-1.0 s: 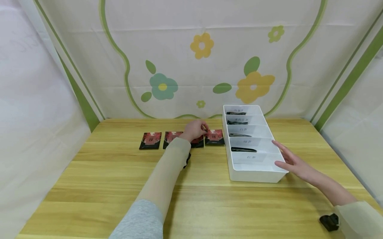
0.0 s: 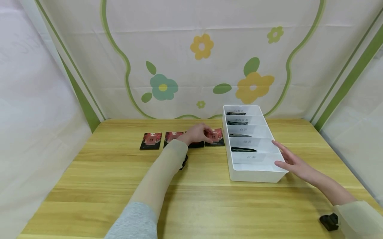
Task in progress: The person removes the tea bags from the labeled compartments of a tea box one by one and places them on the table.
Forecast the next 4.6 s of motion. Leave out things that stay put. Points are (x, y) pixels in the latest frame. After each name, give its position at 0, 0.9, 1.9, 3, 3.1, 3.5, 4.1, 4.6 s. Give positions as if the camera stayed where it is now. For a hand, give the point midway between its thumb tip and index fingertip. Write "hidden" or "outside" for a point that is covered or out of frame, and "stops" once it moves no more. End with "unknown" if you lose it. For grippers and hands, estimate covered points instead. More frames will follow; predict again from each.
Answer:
green tea bag: (244, 149) (244, 149) (244, 149) (245, 148) (245, 148) (244, 145) (243, 134) (235, 130)
left hand: (214, 139) (223, 131) (240, 151) (239, 149) (239, 147) (238, 142) (235, 129) (225, 126)

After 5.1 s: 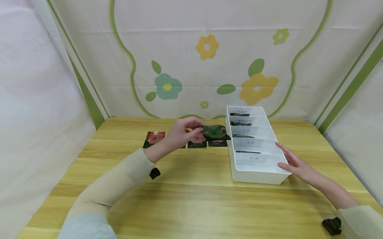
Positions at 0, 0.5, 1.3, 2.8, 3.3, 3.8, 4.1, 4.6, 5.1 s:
green tea bag: (215, 133) (185, 145) (154, 158) (148, 161) stops
left hand: (204, 129) (175, 138) (148, 149) (142, 151) (159, 131) (196, 132) (213, 134) (231, 139) (242, 151)

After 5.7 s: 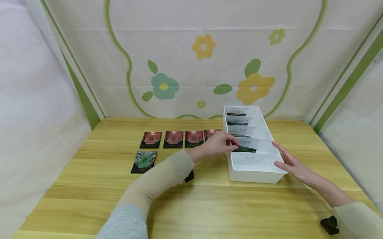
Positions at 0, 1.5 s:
green tea bag: (245, 149) (221, 139)
left hand: (240, 149) (211, 130)

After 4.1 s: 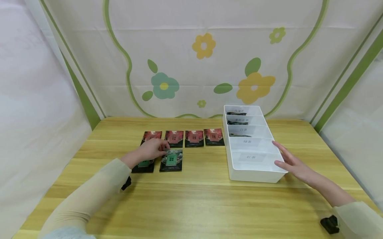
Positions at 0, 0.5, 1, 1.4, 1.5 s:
left hand: (167, 153) (167, 151) (180, 143) (206, 138) (210, 137)

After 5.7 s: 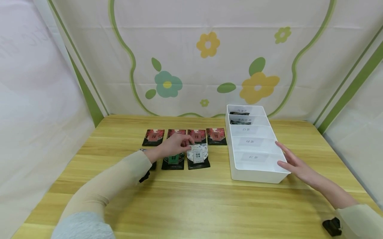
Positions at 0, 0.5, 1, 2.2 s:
left hand: (192, 148) (195, 150) (194, 152) (228, 120)

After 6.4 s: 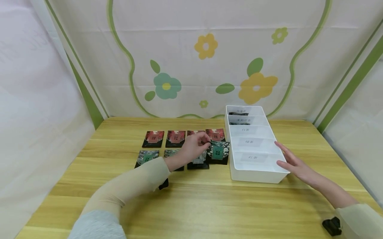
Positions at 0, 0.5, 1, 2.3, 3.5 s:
left hand: (211, 144) (209, 148) (210, 151) (216, 159) (207, 162)

